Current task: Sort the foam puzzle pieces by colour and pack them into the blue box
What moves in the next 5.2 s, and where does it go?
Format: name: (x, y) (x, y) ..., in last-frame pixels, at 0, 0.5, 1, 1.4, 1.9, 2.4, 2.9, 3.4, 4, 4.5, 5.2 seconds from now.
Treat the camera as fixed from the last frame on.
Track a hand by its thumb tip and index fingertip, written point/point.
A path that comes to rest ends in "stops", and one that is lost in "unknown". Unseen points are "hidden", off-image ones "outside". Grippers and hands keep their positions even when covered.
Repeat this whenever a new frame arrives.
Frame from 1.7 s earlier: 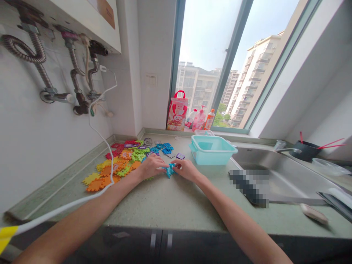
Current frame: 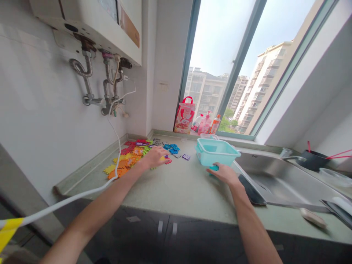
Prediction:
teal foam puzzle piece: (212, 169) (209, 156) hidden hidden hidden hidden hidden hidden hidden hidden hidden
blue foam puzzle piece: hidden hidden hidden hidden hidden hidden (175, 165) (174, 165) (176, 165) (182, 165) (182, 164)
left hand: (170, 161)/(170, 157) (125, 197)/(129, 182) (125, 193)/(125, 175) (151, 165)/(158, 161) (153, 156)/(155, 154) (163, 153)/(163, 152) (168, 163)/(164, 160) (161, 153)/(156, 147) (161, 155)/(154, 150) (170, 163)/(170, 158) (168, 172)/(168, 166)
right hand: (209, 169)/(213, 166) (208, 153)/(205, 149) (193, 165)/(189, 157) (178, 165)/(179, 155) (178, 168)/(175, 161) (177, 166)/(175, 154) (176, 170)/(174, 164) (176, 170)/(173, 166) (179, 169)/(174, 165) (187, 167)/(180, 166) (187, 167)/(178, 161)

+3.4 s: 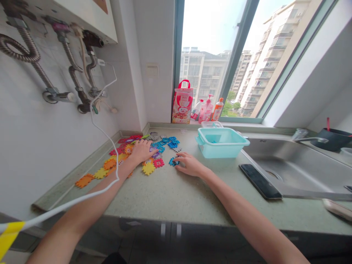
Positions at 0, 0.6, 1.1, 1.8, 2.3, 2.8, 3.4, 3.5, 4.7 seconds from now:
blue foam puzzle piece: (174, 161) (175, 161) (182, 160) (183, 159) (174, 167) (176, 168) (176, 168) (174, 169) hidden
left hand: (158, 149)/(152, 143) (158, 151)/(150, 146) (168, 160)/(168, 154) (166, 171)/(166, 164) (166, 164)/(171, 152) (169, 167)/(173, 159) (167, 158)/(164, 152) (168, 153)/(164, 149) (170, 167)/(169, 162)
right hand: (176, 167)/(172, 162) (179, 165)/(173, 161) (188, 162)/(180, 161) (188, 161)/(178, 156) (175, 170)/(174, 166) (182, 163)/(181, 161) (175, 171)/(175, 164) (174, 174)/(174, 167) (190, 150)/(187, 145)

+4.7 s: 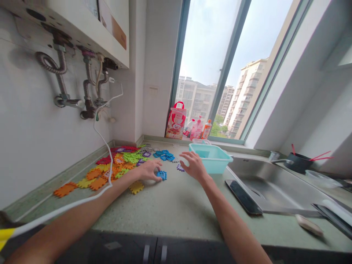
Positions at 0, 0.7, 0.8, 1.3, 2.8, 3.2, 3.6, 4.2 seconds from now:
blue foam puzzle piece: (162, 175) (168, 171) (176, 159) hidden hidden hidden hidden hidden
blue foam puzzle piece: hidden hidden hidden hidden (171, 188) (171, 188) (182, 169) (204, 157)
left hand: (160, 180)/(159, 175) (171, 153)/(173, 150) (174, 154)/(174, 151) (171, 159)/(170, 156) (165, 192)/(167, 178) (164, 193)/(167, 179) (161, 191)/(166, 171) (163, 189)/(166, 174)
right hand: (181, 163)/(178, 158) (170, 175)/(168, 170) (180, 163)/(179, 159) (201, 151)/(203, 147) (181, 185)/(176, 175) (174, 195)/(169, 188) (186, 174)/(184, 169) (204, 156)/(206, 156)

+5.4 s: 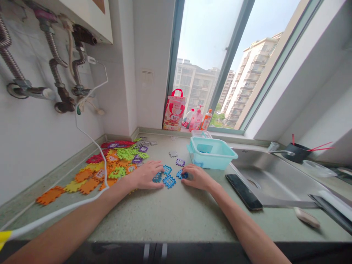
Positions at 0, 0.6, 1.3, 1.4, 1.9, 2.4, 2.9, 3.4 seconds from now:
blue foam puzzle pieces: (182, 175) (174, 180) (210, 149) (207, 152) hidden hidden hidden hidden
blue foam puzzle piece: (167, 170) (167, 170) (167, 170) (167, 170) (173, 175) (177, 170) hidden hidden
blue foam puzzle piece: (157, 177) (157, 179) (158, 179) (158, 179) (158, 180) (165, 179) (168, 180) (174, 183)
left hand: (163, 186)/(164, 173) (163, 187)/(162, 177) (163, 188)/(164, 176) (162, 188)/(164, 176) (162, 190)/(169, 176) (166, 191)/(173, 165) (166, 187)/(173, 170) (169, 189)/(175, 164)
right hand: (183, 180)/(181, 175) (173, 187)/(173, 181) (208, 153)/(209, 149) (208, 154)/(208, 150) (176, 182)/(173, 175) (178, 176)/(177, 171) (172, 188)/(170, 182) (175, 191)/(172, 181)

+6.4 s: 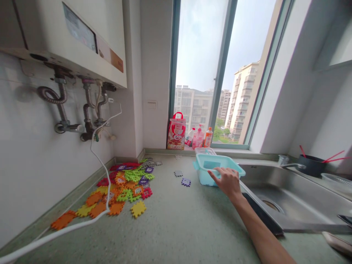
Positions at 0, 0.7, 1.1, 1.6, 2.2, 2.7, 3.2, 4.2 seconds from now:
right hand: (210, 171)/(214, 171) (211, 172)/(214, 167) (191, 191)/(184, 183) (185, 191)/(183, 178) (179, 182)/(178, 175) (179, 182)/(178, 175) stops

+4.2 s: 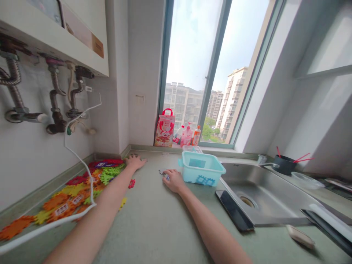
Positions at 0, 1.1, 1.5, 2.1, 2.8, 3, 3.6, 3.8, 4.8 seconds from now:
grey foam puzzle pieces: hidden (157, 188) (157, 190) (157, 191) (161, 176) (180, 157) hidden hidden hidden
left hand: (147, 158)/(141, 157) (158, 190)/(157, 178) (153, 186)/(154, 179) (152, 184)/(153, 179) (149, 181)/(152, 180) (150, 181)/(152, 181) (150, 181)/(152, 181) (150, 181)/(152, 181) (149, 175)/(151, 174)
right hand: (164, 177)/(163, 172) (164, 179)/(162, 174) (159, 190)/(158, 184) (159, 196)/(158, 190) (166, 181)/(162, 176) (182, 163)/(181, 157) (195, 163)/(197, 166) (192, 163)/(194, 166) (166, 180)/(161, 174)

